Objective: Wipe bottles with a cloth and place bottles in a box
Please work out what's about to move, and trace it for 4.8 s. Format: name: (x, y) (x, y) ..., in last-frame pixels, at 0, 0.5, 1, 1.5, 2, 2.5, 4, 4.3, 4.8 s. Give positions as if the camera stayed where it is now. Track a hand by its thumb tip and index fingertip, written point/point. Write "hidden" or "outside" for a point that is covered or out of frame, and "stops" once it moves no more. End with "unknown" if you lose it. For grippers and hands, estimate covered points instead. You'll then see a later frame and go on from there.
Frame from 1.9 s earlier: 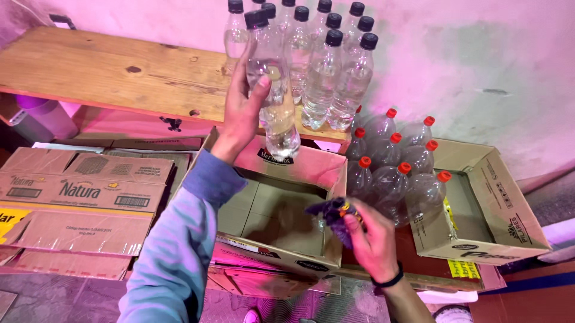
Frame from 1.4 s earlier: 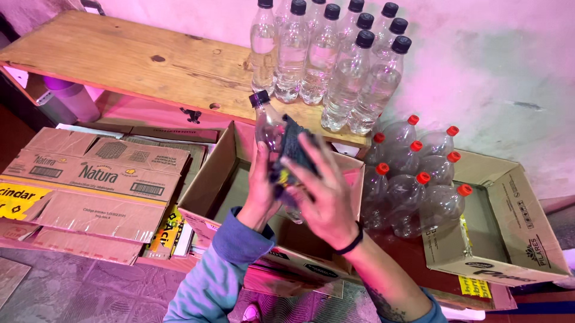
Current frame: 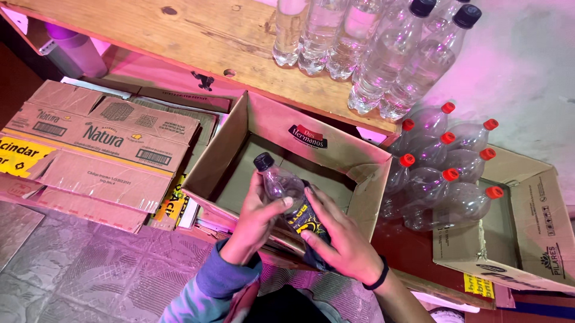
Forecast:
dark cloth with yellow print: (308, 224) (304, 211) (324, 212) (315, 203) (314, 208) (321, 204) (308, 194) (343, 203) (288, 185)
clear bottle with black cap: (286, 193) (278, 191) (294, 191) (288, 192) (286, 182) (290, 182) (292, 172) (307, 176) (286, 171)
left hand: (289, 199)/(281, 171) (267, 167)/(258, 153) (272, 172)/(276, 157) (263, 154)/(271, 151) (255, 159)/(263, 150) (256, 159)/(256, 153) (262, 154)/(269, 151) (266, 156)/(269, 151) (274, 154)/(275, 154)
right hand: (306, 230)/(308, 188) (291, 230)/(291, 191) (308, 225)/(308, 174) (299, 230)/(307, 189) (313, 222)/(306, 187) (313, 223)/(321, 169) (294, 214)/(300, 157) (331, 217)/(332, 165) (273, 213)/(289, 147)

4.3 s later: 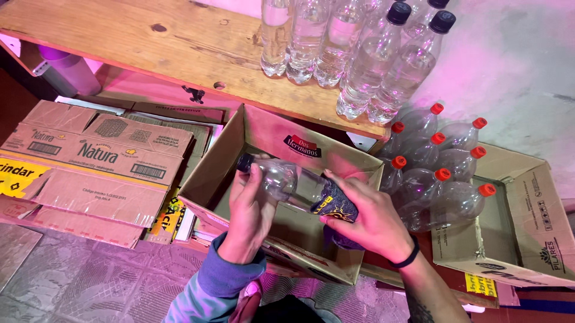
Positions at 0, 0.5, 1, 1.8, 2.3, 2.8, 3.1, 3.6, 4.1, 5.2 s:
dark cloth with yellow print: (336, 208) (280, 192) (291, 190) (324, 207) (323, 208) (323, 207) (323, 204) (326, 205) (347, 199) (341, 202)
clear bottle with black cap: (292, 185) (272, 180) (271, 184) (273, 136) (249, 139) (251, 140) (272, 146) stops
clear bottle with black cap: (370, 65) (370, 65) (370, 65) (370, 65) (370, 65) (370, 65) (370, 65) (371, 65) (350, 76) (309, 170)
left hand: (258, 165)/(260, 160) (266, 163)/(267, 162) (245, 158)/(250, 157) (279, 122)/(272, 100) (247, 129)/(250, 115) (251, 134)/(256, 105) (310, 119)/(307, 80) (387, 78)/(366, 19) (367, 83)/(334, 30) (299, 165)/(289, 148)
right hand: (325, 222)/(323, 170) (266, 221)/(279, 156) (279, 210)/(284, 161) (323, 209)/(319, 187) (322, 211)/(318, 187) (322, 208)/(319, 184) (320, 206)/(318, 182) (321, 206)/(319, 182) (347, 197)/(349, 170) (325, 213)/(333, 162)

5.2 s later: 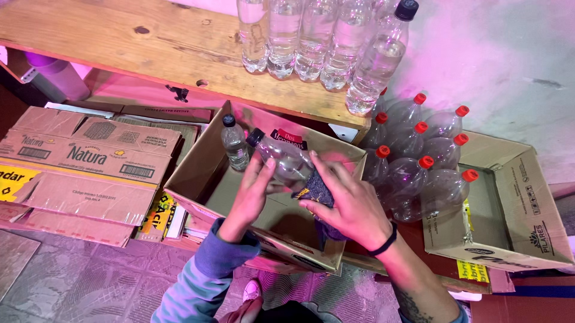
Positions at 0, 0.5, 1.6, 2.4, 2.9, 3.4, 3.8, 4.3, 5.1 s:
dark cloth with yellow print: (319, 193) (314, 197) (291, 177) (296, 196) (312, 193) (323, 194) (325, 208) (290, 174) (326, 191)
clear bottle with black cap: (287, 163) (274, 177) (270, 167) (274, 177) (277, 177) (282, 173) (281, 177) (267, 170) (283, 163)
left hand: (275, 157)/(270, 143) (246, 151)/(256, 155) (247, 153)/(253, 145) (256, 154)/(266, 157) (250, 155)/(257, 148) (248, 156)/(250, 154) (255, 157)/(266, 133) (245, 147)/(256, 152) (249, 145)/(251, 139)
right hand: (304, 204)/(310, 153) (294, 218)/(322, 182) (286, 196)/(282, 161) (283, 216)/(300, 165) (303, 212)/(307, 176) (314, 212)/(317, 170) (311, 217)/(316, 174) (281, 199)/(280, 161) (315, 202)/(318, 158)

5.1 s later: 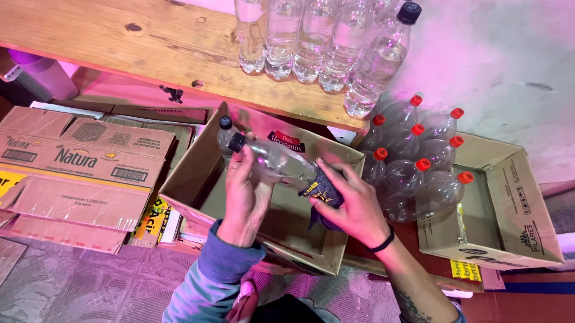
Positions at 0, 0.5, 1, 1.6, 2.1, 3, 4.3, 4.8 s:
dark cloth with yellow print: (323, 193) (308, 192) (310, 198) (315, 187) (315, 207) (276, 170) (303, 187) (310, 183)
clear bottle with black cap: (280, 164) (279, 170) (273, 172) (278, 166) (279, 175) (258, 159) (268, 169) (276, 167)
left hand: (245, 147)/(248, 140) (251, 141)/(255, 136) (246, 149)/(252, 136) (250, 148)/(251, 140) (256, 147)/(264, 147) (240, 146)/(243, 141) (243, 149)/(246, 146) (246, 148)/(248, 146)
right hand: (313, 204)/(316, 160) (299, 201)/(306, 162) (307, 202)/(309, 164) (305, 202)/(311, 158) (300, 217)/(304, 167) (268, 189)/(266, 147) (294, 198)/(301, 160) (305, 200)/(302, 157)

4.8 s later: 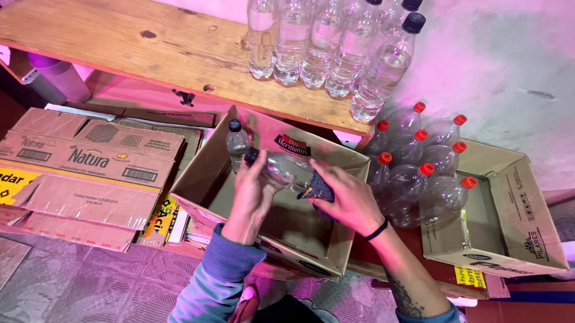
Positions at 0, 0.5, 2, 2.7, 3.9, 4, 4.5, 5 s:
dark cloth with yellow print: (319, 188) (312, 204) (316, 204) (316, 204) (352, 193) (379, 179) (312, 195) (329, 214)
clear bottle with black cap: (286, 171) (282, 180) (266, 150) (263, 156) hidden hidden hidden (267, 147)
clear bottle with black cap: (385, 71) (385, 71) (385, 71) (385, 71) (364, 88) (347, 99) (281, 165) (288, 181)
left hand: (258, 152)/(259, 151) (262, 154)/(267, 155) (282, 141)/(280, 126) (264, 151)/(268, 127) (389, 71)/(370, 41) (371, 71)/(354, 46) (276, 146)/(266, 135) (266, 161)/(270, 156)
right hand: (314, 205)/(312, 162) (297, 216)/(303, 170) (315, 199)/(313, 177) (317, 199)/(316, 177) (363, 184)/(358, 169) (403, 176)/(400, 152) (293, 213)/(309, 155) (308, 234)/(306, 178)

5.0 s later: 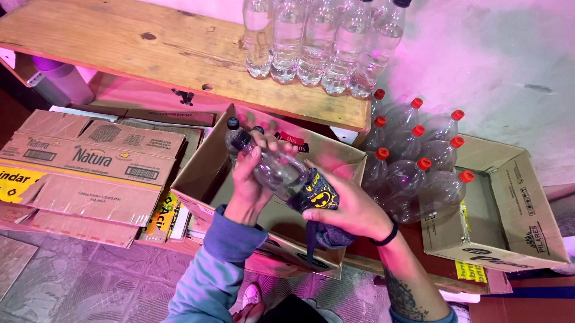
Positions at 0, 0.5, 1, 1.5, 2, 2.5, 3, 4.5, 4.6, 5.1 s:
dark cloth with yellow print: (320, 205) (301, 198) (308, 197) (324, 211) (293, 187) (304, 179) (327, 194) (323, 202) (305, 199) (310, 192)
clear bottle with black cap: (280, 173) (272, 178) (281, 177) (289, 179) (271, 171) (276, 161) (290, 165) (291, 173) (285, 170) (281, 172)
left hand: (258, 153)/(263, 149) (250, 149)/(260, 152) (254, 158)/(260, 155) (267, 157)/(273, 152) (248, 149)/(258, 152) (250, 147)/(253, 141) (269, 152)/(276, 140) (267, 151)/(271, 147) (265, 150)/(267, 146) (257, 151)/(253, 145)
right hand: (299, 224)/(298, 170) (287, 210)/(295, 168) (294, 212)/(297, 162) (307, 224)/(306, 170) (292, 200)/(290, 162) (294, 196)/(296, 154) (316, 203)/(314, 153) (311, 215)/(309, 165) (292, 211)/(301, 157) (299, 204)/(308, 162)

